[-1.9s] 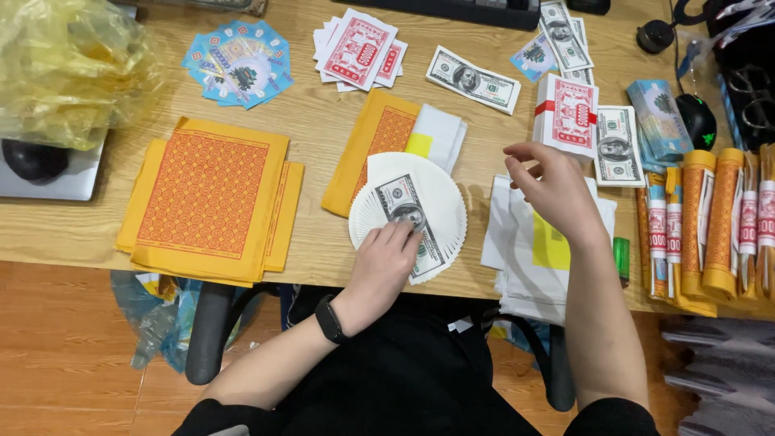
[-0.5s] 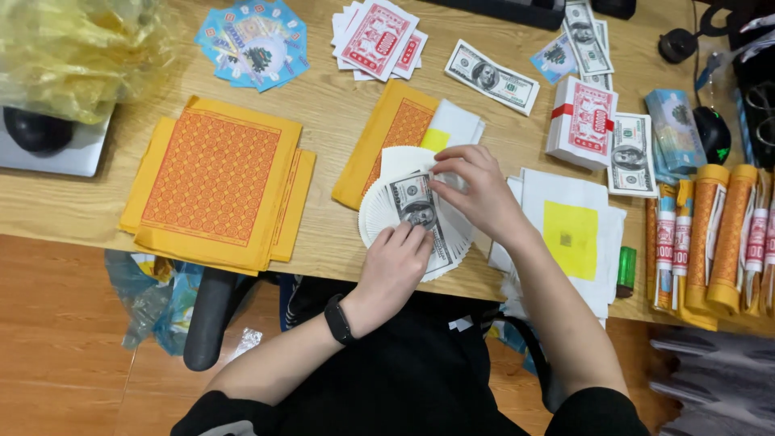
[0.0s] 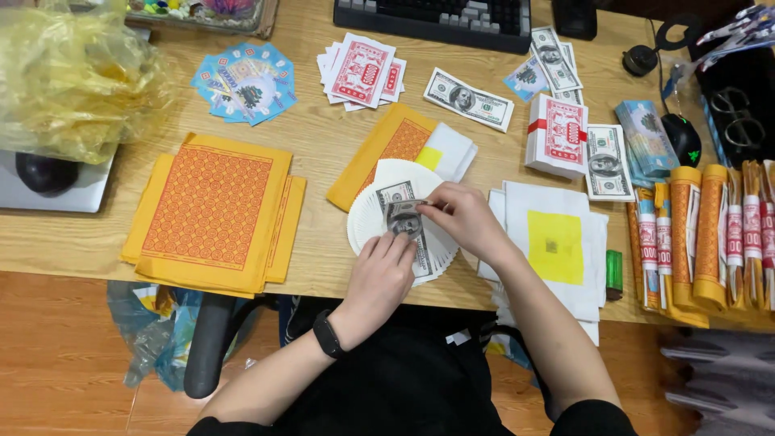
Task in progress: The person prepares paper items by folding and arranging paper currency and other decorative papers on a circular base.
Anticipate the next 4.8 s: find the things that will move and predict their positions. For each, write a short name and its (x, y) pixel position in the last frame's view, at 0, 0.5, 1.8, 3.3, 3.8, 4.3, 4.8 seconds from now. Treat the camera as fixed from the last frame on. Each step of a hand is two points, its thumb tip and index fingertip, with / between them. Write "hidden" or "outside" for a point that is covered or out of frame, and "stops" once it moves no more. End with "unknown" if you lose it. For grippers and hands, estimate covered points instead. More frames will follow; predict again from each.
fanned circular stack of dollar bills: (403, 219) (404, 205) (405, 203) (403, 203) (411, 201) stops
small bunch of dollar bills: (406, 225) (396, 226) (394, 221) (397, 215) (402, 209) stops
left hand: (406, 263)/(414, 242) (397, 230)/(390, 241) (395, 219)/(384, 241) (395, 223)/(381, 244) (400, 209)/(393, 230) (391, 203)/(395, 221) (397, 228)/(365, 172)
right hand: (423, 209)/(426, 205) (411, 251)/(403, 238) (410, 224)/(401, 226) (404, 193)/(409, 190) (411, 203)/(408, 201) (415, 209)/(405, 204) (425, 221)/(408, 210)

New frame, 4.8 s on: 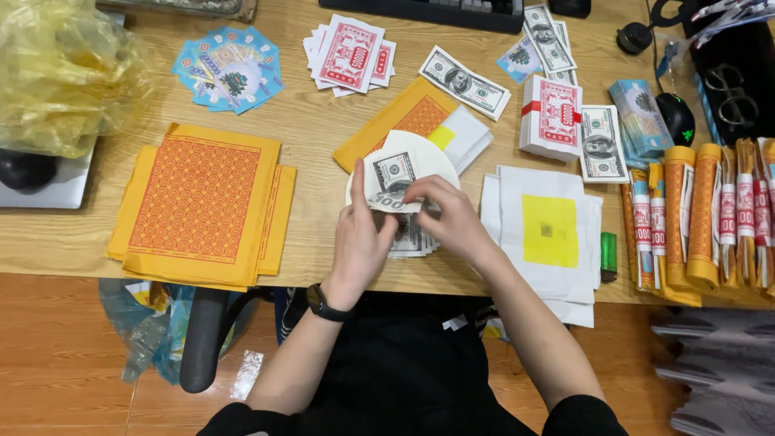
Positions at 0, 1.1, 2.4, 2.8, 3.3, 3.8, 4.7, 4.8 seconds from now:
fanned circular stack of dollar bills: (402, 188) (396, 192) (398, 192) (396, 191) (415, 190) (372, 216) stops
small bunch of dollar bills: (394, 197) (396, 210) (393, 198) (400, 185) (497, 214) (521, 209) (478, 232) (479, 238)
left hand: (392, 217)/(357, 160) (395, 226)/(402, 203) (396, 226)/(400, 198) (398, 217)/(366, 164) (407, 169)/(408, 142) (446, 179)/(445, 159) (486, 257)/(505, 241) (484, 269)/(505, 257)
right hand: (420, 210)/(402, 198) (409, 164)/(408, 153) (407, 166)/(406, 164) (406, 182)/(407, 149) (514, 203)/(526, 174) (543, 193)/(560, 172) (514, 200)/(520, 162) (507, 204)/(507, 172)

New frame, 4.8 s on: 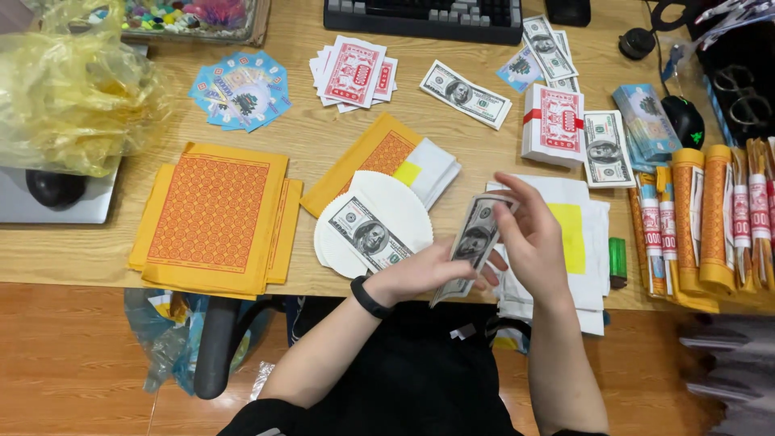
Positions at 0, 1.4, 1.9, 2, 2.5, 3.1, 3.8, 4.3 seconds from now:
small bunch of dollar bills: (473, 242) (467, 235) (487, 92) (476, 91) (466, 95) stops
left hand: (478, 273)/(499, 261) (460, 258)/(480, 247) (413, 210)/(419, 189) (405, 216)/(412, 195) (404, 242)/(400, 234) (389, 259)/(392, 243) (376, 262)/(384, 246) (405, 278)/(404, 237)
right hand: (498, 208)/(496, 177) (495, 210)/(495, 190) (513, 72)/(515, 72) (497, 67)/(509, 60) (490, 57)/(484, 59) (415, 194)/(413, 182) (416, 252)/(444, 206) (451, 234)/(459, 205)

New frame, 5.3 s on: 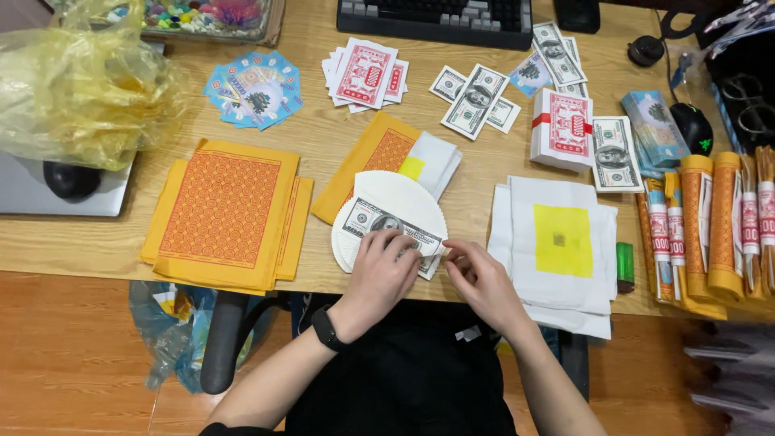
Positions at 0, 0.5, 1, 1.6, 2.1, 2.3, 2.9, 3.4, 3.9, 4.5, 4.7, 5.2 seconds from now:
left hand: (419, 258)/(419, 257) (409, 248)/(418, 225) (418, 274)/(423, 255) (419, 261)/(416, 261) (422, 269)/(414, 262) (420, 267)/(415, 263) (413, 256)/(417, 251) (414, 255)/(416, 252) (416, 261)/(420, 249) (412, 252)/(414, 247) (409, 247)/(409, 240) (408, 250)/(416, 243)
right hand: (450, 266)/(444, 244) (424, 285)/(425, 253) (430, 279)/(427, 262) (444, 276)/(431, 261) (437, 282)/(427, 266) (435, 284)/(425, 266) (428, 261)/(421, 250) (428, 258)/(420, 250) (435, 258)/(428, 254) (430, 266)/(439, 257) (420, 282)/(423, 260) (432, 266)/(429, 265)

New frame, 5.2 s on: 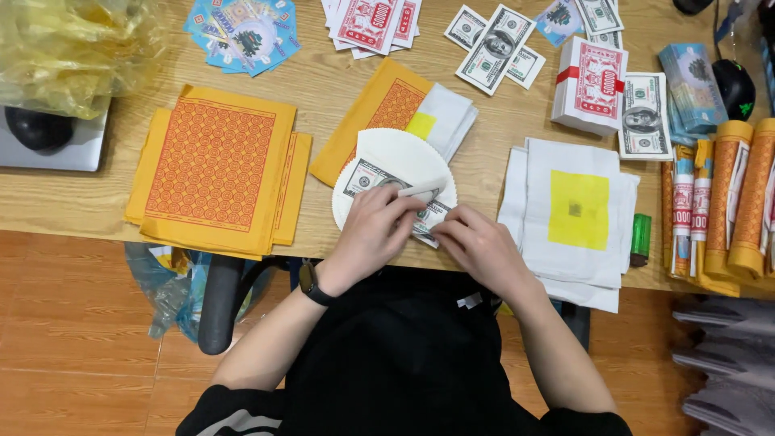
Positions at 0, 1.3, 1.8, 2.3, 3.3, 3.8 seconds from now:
right hand: (439, 233)/(437, 232) (439, 221)/(437, 214) (434, 247)/(434, 226) (437, 238)/(431, 232) (434, 204)/(433, 203) (428, 247)/(433, 226)

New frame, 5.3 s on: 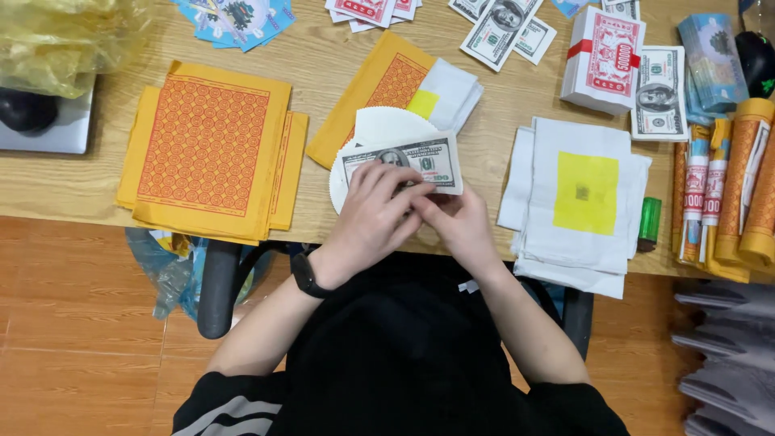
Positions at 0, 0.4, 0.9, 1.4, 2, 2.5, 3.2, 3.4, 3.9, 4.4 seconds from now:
small bunch of dollar bills: (403, 166) (440, 225) (447, 180) (409, 155) outside (497, 8) stops
left hand: (424, 207)/(432, 188) (427, 227)/(442, 187) (472, 223)/(485, 205) (433, 171)/(454, 156) (363, 138)/(364, 112) (384, 147)/(391, 133) (386, 191)/(396, 181) (385, 193)/(396, 181) (428, 219)/(425, 181) (423, 202)/(423, 197)
right hand: (415, 199)/(422, 177) (446, 195)/(455, 171) (478, 158)/(484, 130) (485, 170)/(495, 135) (535, 31)/(542, 36) (536, 36)/(550, 29) (461, 169)/(469, 139) (455, 169)/(465, 139) (438, 182)/(451, 143) (464, 175)/(472, 150)

